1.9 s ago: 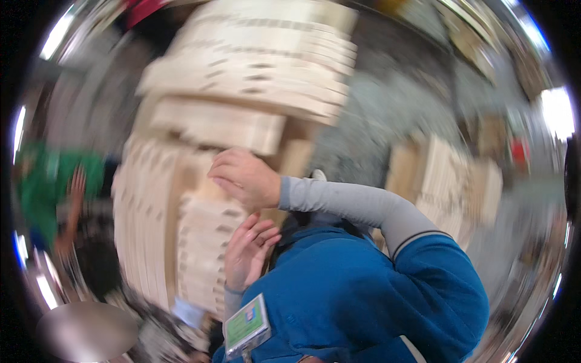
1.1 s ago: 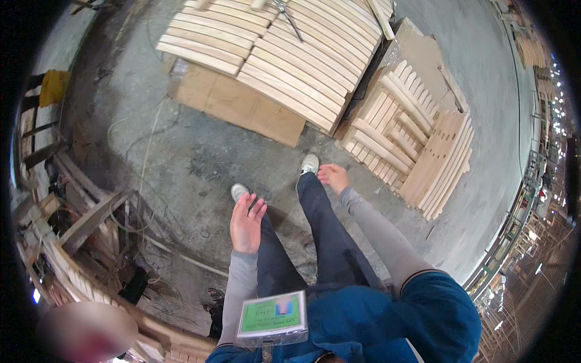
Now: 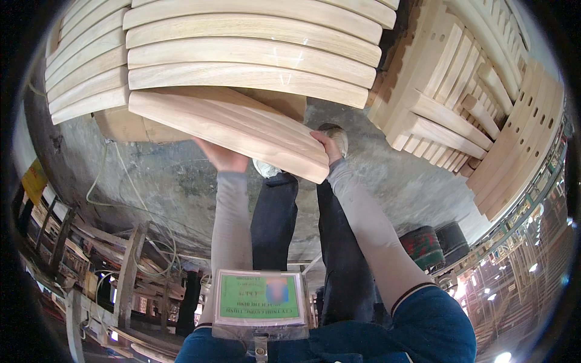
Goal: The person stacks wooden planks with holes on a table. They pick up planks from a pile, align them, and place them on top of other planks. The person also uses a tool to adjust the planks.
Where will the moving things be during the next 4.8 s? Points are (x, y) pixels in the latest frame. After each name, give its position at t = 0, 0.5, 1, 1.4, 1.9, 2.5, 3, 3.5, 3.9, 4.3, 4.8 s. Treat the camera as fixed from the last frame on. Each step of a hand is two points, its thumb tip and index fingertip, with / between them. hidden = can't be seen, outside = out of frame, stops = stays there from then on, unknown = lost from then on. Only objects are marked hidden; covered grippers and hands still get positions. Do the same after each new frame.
bunch of curved planks with slots at one end: (231, 127) (217, 142) (112, 353) hidden outside outside outside outside outside outside outside
right hand: (311, 133)/(308, 133) (239, 184)/(225, 148) unknown

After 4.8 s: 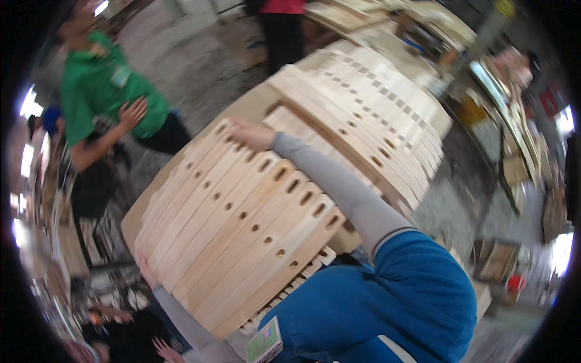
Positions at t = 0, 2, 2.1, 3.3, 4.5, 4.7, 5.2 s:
metal air blow gun: (440, 319) (440, 319) (440, 319) (434, 312) outside outside outside
left hand: (138, 251)/(140, 243) (426, 328)/(433, 334) (427, 328)/(434, 335) (437, 306)/(439, 305) outside outside outside
right hand: (227, 126)/(229, 119) outside/(362, 359) outside/(357, 359) (336, 338)/(331, 337) outside stops

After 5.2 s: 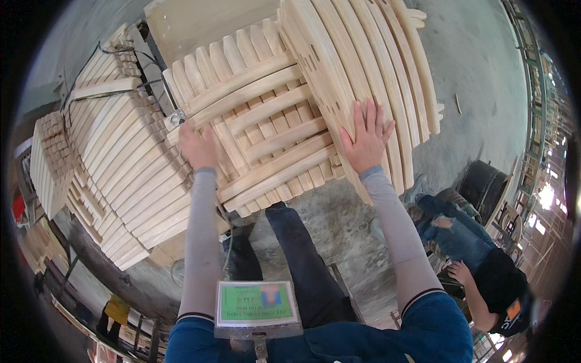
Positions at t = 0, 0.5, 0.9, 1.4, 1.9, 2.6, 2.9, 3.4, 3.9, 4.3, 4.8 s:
metal air blow gun: (176, 116) (186, 134) stops
bunch of curved planks with two holes: (325, 82) (313, 72) (275, 119) (172, 352) outside outside outside outside outside outside outside
single curved plank with two holes: hidden hidden (331, 100) (207, 326) outside outside outside outside outside stops
left hand: (205, 125)/(186, 121) (302, 83)/(320, 82) (260, 167)/(241, 146) outside/(153, 356) unknown
right hand: (344, 130)/(359, 102) (333, 135)/(350, 103) (320, 172)/(322, 122) outside/(209, 341) outside outside outside outside outside outside outside

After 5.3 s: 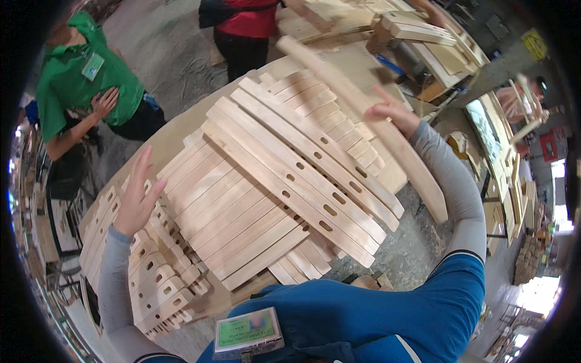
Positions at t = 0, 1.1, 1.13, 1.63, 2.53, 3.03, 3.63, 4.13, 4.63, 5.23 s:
small bunch of curved slotted planks: (372, 120) (373, 99) (373, 99) (373, 99) (373, 99) hidden hidden hidden hidden hidden
single curved plank with two holes: (290, 191) (302, 184) (297, 186) (295, 177) (336, 271) (299, 360) outside stops
left hand: (162, 180)/(151, 146) (218, 112)/(220, 114) (216, 112)/(219, 115) (168, 155)/(180, 133) (364, 326)/(362, 322) (307, 344)/(304, 341) (298, 348)/(296, 342) (295, 348)/(294, 345) outside outside
right hand: (373, 110)/(370, 96) (384, 249)/(369, 244) (382, 250)/(367, 248) (383, 252)/(372, 259) outside/(309, 351) outside outside outside outside outside

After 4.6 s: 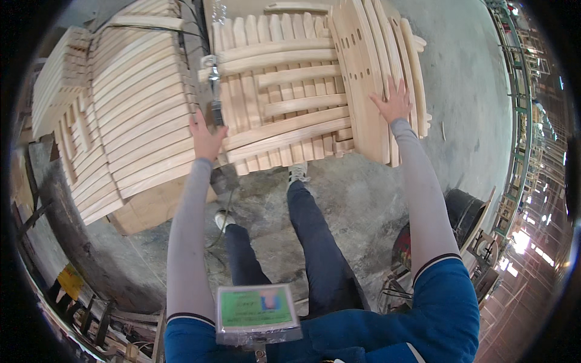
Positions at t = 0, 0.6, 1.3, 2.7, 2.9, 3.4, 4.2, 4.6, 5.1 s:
metal air blow gun: (212, 73) (248, 107) (285, 87) (300, 68) (304, 65) (296, 90) (247, 92) (249, 98) (249, 98)
bunch of curved planks with two holes: (361, 77) (361, 77) (361, 77) (361, 77) (361, 77) (361, 77) (361, 77) (359, 81) (344, 78)
left hand: (225, 127)/(196, 109) (248, 123)/(236, 134) (285, 104)/(266, 119) (304, 78)/(286, 99) (306, 77)/(287, 99) (290, 110)/(264, 127) (264, 108)/(250, 105) (346, 104)/(340, 101) (316, 72)/(319, 83)
right hand: (370, 99)/(389, 77) (368, 90)/(387, 74) (368, 91)/(388, 75) (363, 80)/(387, 61) (363, 81)/(387, 61) (362, 78)/(386, 62) (381, 84)/(386, 69) (374, 75)/(384, 56) (350, 88)/(366, 61)

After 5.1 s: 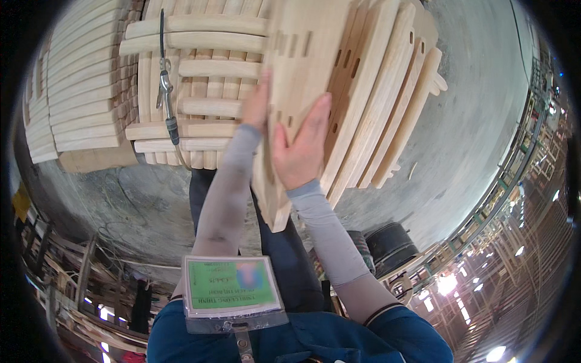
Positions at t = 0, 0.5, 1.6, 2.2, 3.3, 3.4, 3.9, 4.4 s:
bunch of curved planks with two holes: (295, 95) (247, 80) (252, 82) (214, 150) outside outside outside (103, 360)
left hand: (262, 73)/(270, 83) (215, 88)/(214, 77) (210, 115)/(209, 107) (204, 120)/(219, 107) outside outside (109, 359)/(105, 347) (93, 357)/(94, 347)
right hand: (280, 127)/(326, 96) (264, 100)/(294, 81) (301, 47)/(300, 43) (206, 215)/(236, 155) outside outside outside outside/(106, 361)

